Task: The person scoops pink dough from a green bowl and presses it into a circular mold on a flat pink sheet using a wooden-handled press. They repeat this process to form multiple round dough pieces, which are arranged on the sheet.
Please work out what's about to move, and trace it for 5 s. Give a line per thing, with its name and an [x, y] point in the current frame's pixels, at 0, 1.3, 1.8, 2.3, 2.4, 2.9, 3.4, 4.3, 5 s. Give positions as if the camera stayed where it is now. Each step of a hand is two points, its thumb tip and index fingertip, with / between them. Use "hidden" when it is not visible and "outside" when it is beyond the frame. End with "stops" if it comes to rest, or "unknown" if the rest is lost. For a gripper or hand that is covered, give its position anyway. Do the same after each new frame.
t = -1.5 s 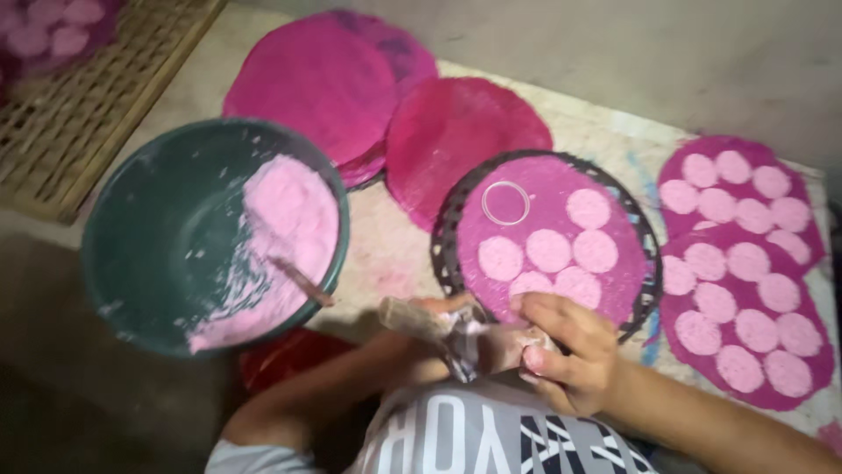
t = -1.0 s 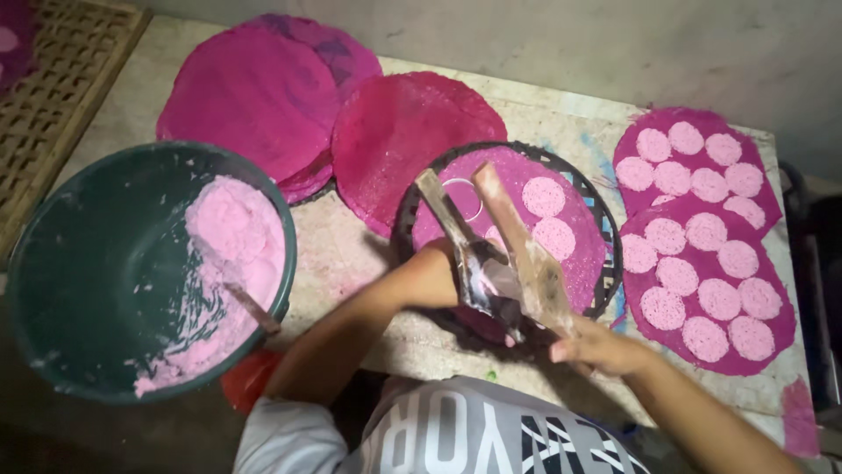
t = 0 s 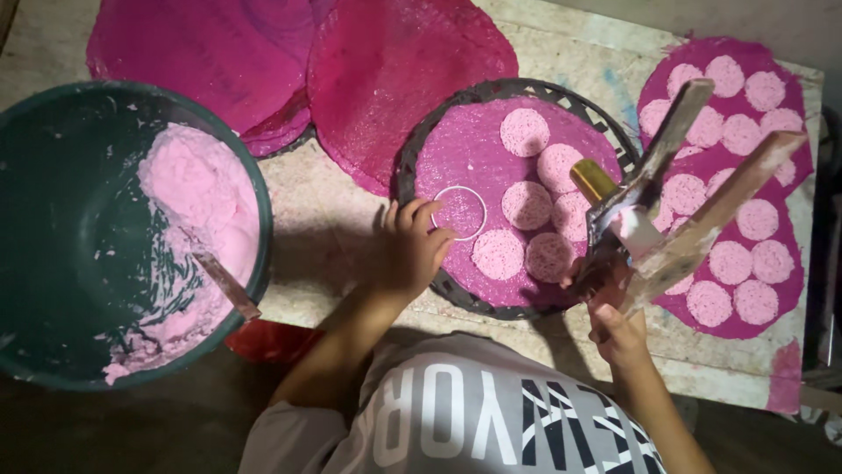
wooden-handled dough press: [638, 244] [476, 209] [477, 192] [487, 186] [482, 188] [494, 196] [644, 204] [533, 186] [522, 153]
white ring mold: [458, 213] hidden [460, 221] [460, 221] [460, 221] [460, 221] [473, 218] hidden [496, 179]
left hand: [453, 240]/[448, 234] [369, 146]/[388, 139] [372, 111]/[391, 115] [383, 122]/[403, 121] [382, 117]/[399, 116] [410, 125]/[423, 104] [471, 249]/[471, 174] [420, 84]/[456, 97] [420, 83]/[435, 105]
right hand: [600, 314]/[600, 257] [517, 215]/[536, 271] [508, 209]/[508, 215] [522, 204]/[533, 232] [520, 204]/[528, 233] [543, 235]/[517, 231] [681, 262]/[607, 236] [582, 181]/[566, 229] [557, 156]/[573, 186]

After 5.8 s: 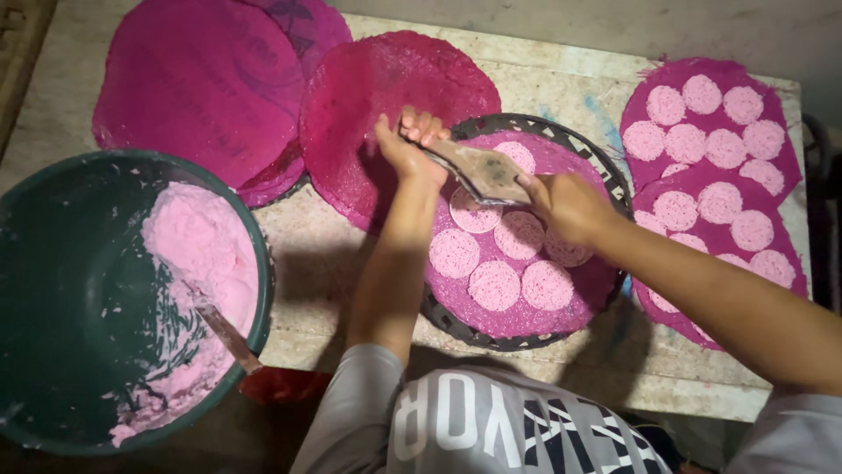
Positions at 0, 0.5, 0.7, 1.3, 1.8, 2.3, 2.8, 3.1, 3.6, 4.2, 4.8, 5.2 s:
wooden-handled dough press: [487, 176] [499, 174] [507, 171] [619, 222] [690, 258] [691, 284] [648, 270] [441, 402] outside [59, 471] [53, 393] [42, 398]
white ring mold: [475, 208] [475, 208] [475, 208] [479, 212] [471, 176] [447, 153] [453, 163] [422, 167] stops
wooden spatula: [228, 337] [228, 337] [228, 337] [228, 337] [228, 337] [228, 337] [228, 337] [228, 337] [228, 337] [228, 337] [186, 266] [195, 333]
left hand: [388, 116]/[409, 132] [397, 113]/[435, 116] [447, 159]/[465, 161] [455, 230]/[472, 187] [479, 208]/[451, 129] [425, 146]/[424, 132] [449, 183]/[441, 137] [444, 443]/[453, 415] outside outside/[129, 453] [91, 374]/[66, 370] [91, 373]/[58, 375]
right hand: [525, 178]/[540, 209] [532, 175]/[538, 205] [548, 177]/[550, 207] [645, 258]/[591, 261] [706, 298]/[644, 290] [704, 330]/[647, 311] [661, 320]/[620, 310] [509, 443]/[524, 372] outside [100, 343]/[31, 355] [216, 277]/[215, 259] [209, 344]/[220, 337]

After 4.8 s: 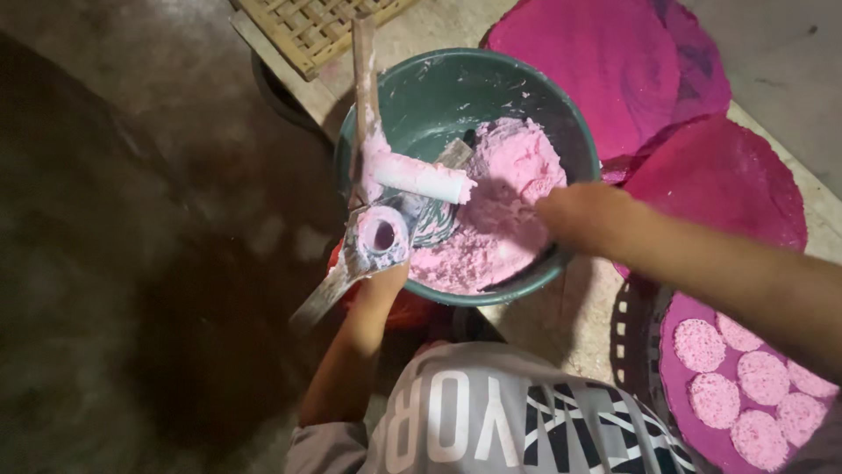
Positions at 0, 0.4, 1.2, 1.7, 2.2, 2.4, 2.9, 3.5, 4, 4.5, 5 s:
wooden-handled dough press: [379, 224] [375, 222] [466, 231] [462, 225] [460, 229] [433, 207] [424, 177] [398, 120] [652, 354] [711, 411] outside
black woven round tray: [743, 375] [743, 375] [743, 375] [743, 375] [743, 375] [743, 375] [743, 375] [743, 375] [743, 375] [743, 375] [729, 360]
pink sheet with dough rounds: [760, 379] [760, 379] [760, 379] [760, 379] [760, 379] [760, 379] [760, 379] [760, 379] [760, 379] [760, 379] [733, 363]
wooden spatula: [526, 213] [478, 261] [614, 261] [606, 274] [597, 280] [617, 272] [522, 264] [546, 253] [563, 237] stops
left hand: [406, 232]/[399, 216] [408, 231]/[400, 216] [488, 254]/[499, 200] [487, 263]/[481, 197] [486, 252]/[480, 185] [452, 237]/[435, 171] [460, 183]/[401, 115] [428, 156]/[422, 139] [592, 372]/[631, 332] [694, 433]/[708, 405] [708, 261]/[713, 240]
right hand: [557, 240]/[558, 227] [496, 280]/[497, 280] [559, 280]/[534, 248] [553, 283]/[540, 254] [545, 280]/[543, 261] [603, 296]/[597, 274] [544, 298]/[524, 265] [571, 280]/[553, 244] outside [758, 463]/outside outside

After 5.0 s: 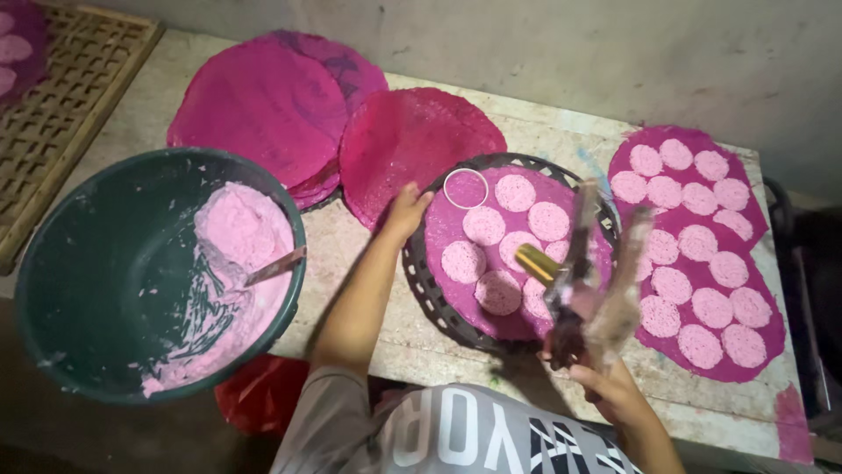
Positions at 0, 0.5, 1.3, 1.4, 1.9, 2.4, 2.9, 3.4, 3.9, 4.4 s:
wooden-handled dough press: [592, 303] [612, 292] [602, 290] [589, 286] [493, 274] [452, 261] [449, 243] [468, 244] [464, 238] [506, 221]
white ring mold: [464, 188] [464, 188] [442, 276] [447, 276] [438, 271] stops
left hand: [432, 201]/[430, 182] [422, 302]/[402, 268] [449, 306]/[425, 242] [453, 306]/[426, 238] [378, 198]/[409, 191] [350, 210]/[365, 212] [356, 191]/[370, 197] [372, 199]/[386, 201] [367, 186]/[391, 186] [411, 285]/[413, 252]
right hand: [571, 376]/[556, 334] [597, 347]/[576, 310] [582, 343]/[565, 313] [578, 339]/[558, 309] [524, 257]/[520, 304] [475, 249]/[498, 290] [467, 239]/[479, 252] [483, 240]/[502, 268] [486, 239]/[493, 263] [534, 244]/[519, 268]

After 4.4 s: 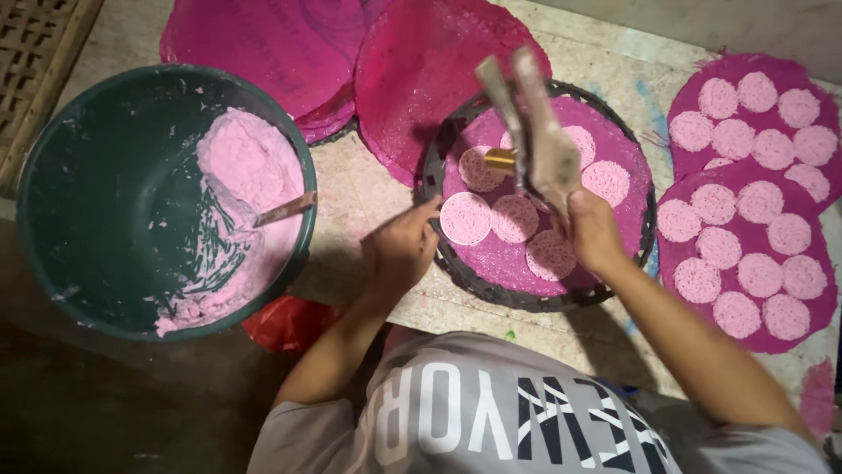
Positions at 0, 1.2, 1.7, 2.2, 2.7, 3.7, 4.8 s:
wooden-handled dough press: [546, 161] [459, 77] [419, 93] [436, 100] stops
white ring mold: [464, 219] [374, 268] [378, 279] hidden hidden hidden [387, 259]
pink sheet with dough rounds: [546, 195] [546, 195] [546, 195] [558, 202] [554, 204] [558, 211] [801, 342]
left hand: [432, 229]/[437, 192] [387, 289]/[346, 235] [388, 302]/[371, 257] [475, 191]/[476, 167] [475, 171]/[469, 164] [484, 190]/[480, 180] [769, 262]/[765, 262]
right hand: [578, 195]/[554, 218] [438, 135]/[439, 152] [390, 154]/[414, 114] [656, 231]/[663, 222] [668, 224]/[674, 216] [660, 222]/[678, 208] outside

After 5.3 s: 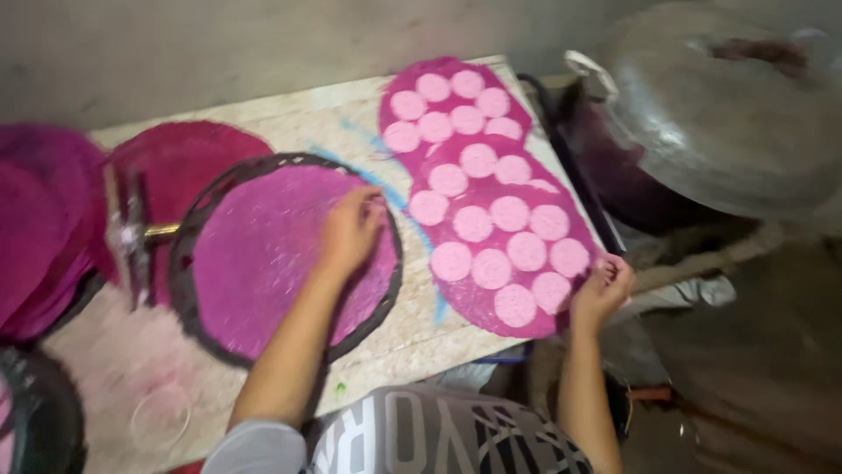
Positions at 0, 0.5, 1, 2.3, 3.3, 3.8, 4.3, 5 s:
wooden-handled dough press: [130, 237] [130, 237] [124, 256] [196, 354] outside outside outside outside
white ring mold: [160, 419] [160, 419] [156, 442] [241, 300] stops
black woven round tray: [286, 261] [296, 267] [267, 265] stops
pink sheet with dough rounds: [510, 261] [473, 288] [473, 288] [473, 288] hidden hidden hidden hidden
plain pink round sheet: [292, 261] [288, 271] [272, 257] stops
left hand: [376, 209]/[375, 191] [211, 357]/[182, 342] [108, 471]/[70, 462] [104, 429]/[135, 393] outside outside outside outside
right hand: [597, 262]/[604, 254] [306, 348]/[288, 307] [87, 320]/[75, 302] [182, 415]/[207, 370] outside outside outside outside

